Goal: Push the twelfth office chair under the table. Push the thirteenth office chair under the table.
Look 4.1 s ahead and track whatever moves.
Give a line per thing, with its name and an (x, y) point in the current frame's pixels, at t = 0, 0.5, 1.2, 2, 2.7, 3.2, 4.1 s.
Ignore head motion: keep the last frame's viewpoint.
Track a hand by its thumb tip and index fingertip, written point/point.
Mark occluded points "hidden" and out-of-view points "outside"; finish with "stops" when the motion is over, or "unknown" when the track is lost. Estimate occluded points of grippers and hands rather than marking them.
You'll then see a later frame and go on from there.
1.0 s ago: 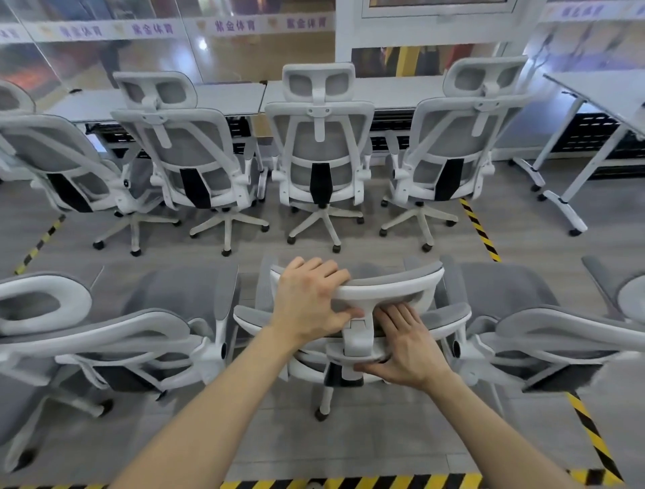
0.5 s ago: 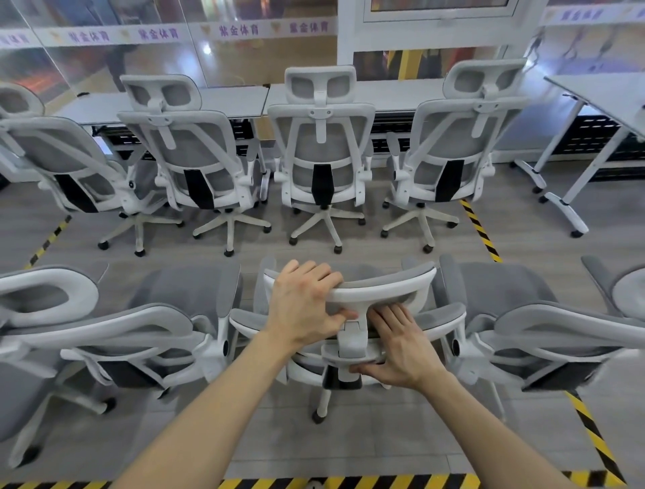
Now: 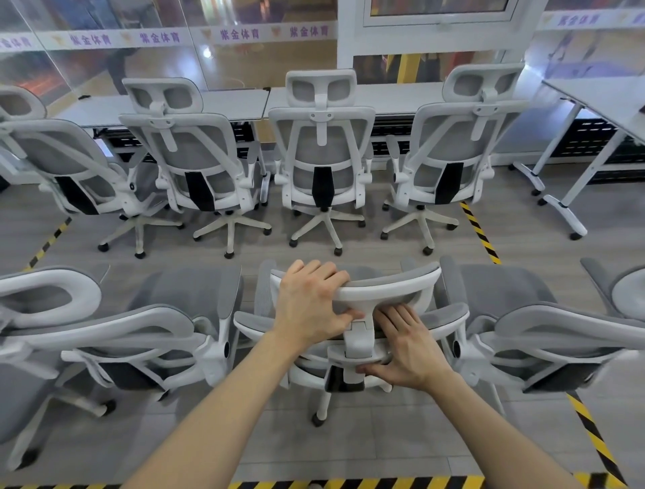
white office chair with grey mesh back and headrest: (351, 336) (363, 341) stops
white office chair with grey mesh back and headrest: (18, 395) (18, 395) (18, 395) (18, 395) outside outside outside
left hand: (365, 312)/(339, 288) (351, 297)/(333, 264) (101, 354)/(106, 335) outside outside outside outside
right hand: (356, 364)/(374, 313) (378, 334)/(393, 328) (154, 382)/(171, 361) outside outside outside outside

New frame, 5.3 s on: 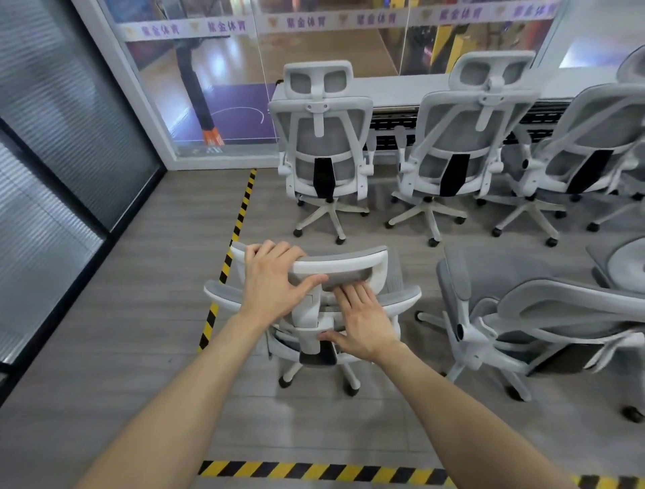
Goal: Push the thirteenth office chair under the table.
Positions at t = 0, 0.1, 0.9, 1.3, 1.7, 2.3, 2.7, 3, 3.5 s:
white office chair with grey mesh back and headrest: (314, 313) (315, 312) (320, 320) (322, 323) (322, 324) (326, 327) (327, 321) (329, 311) (328, 318)
left hand: (325, 271)/(301, 265) (325, 271)/(303, 265) (340, 278)/(315, 272) (341, 282)/(317, 276) (341, 285)/(317, 277) (346, 283)/(321, 276) (345, 274)/(320, 267) (345, 260)/(321, 252) (347, 272)/(320, 264)
right hand: (318, 330)/(338, 285) (318, 330)/(339, 286) (331, 338)/(351, 294) (332, 342)/(353, 296) (331, 345)/(353, 300) (335, 345)/(356, 299) (334, 338)/(351, 291) (334, 328)/(351, 282) (336, 337)/(352, 289)

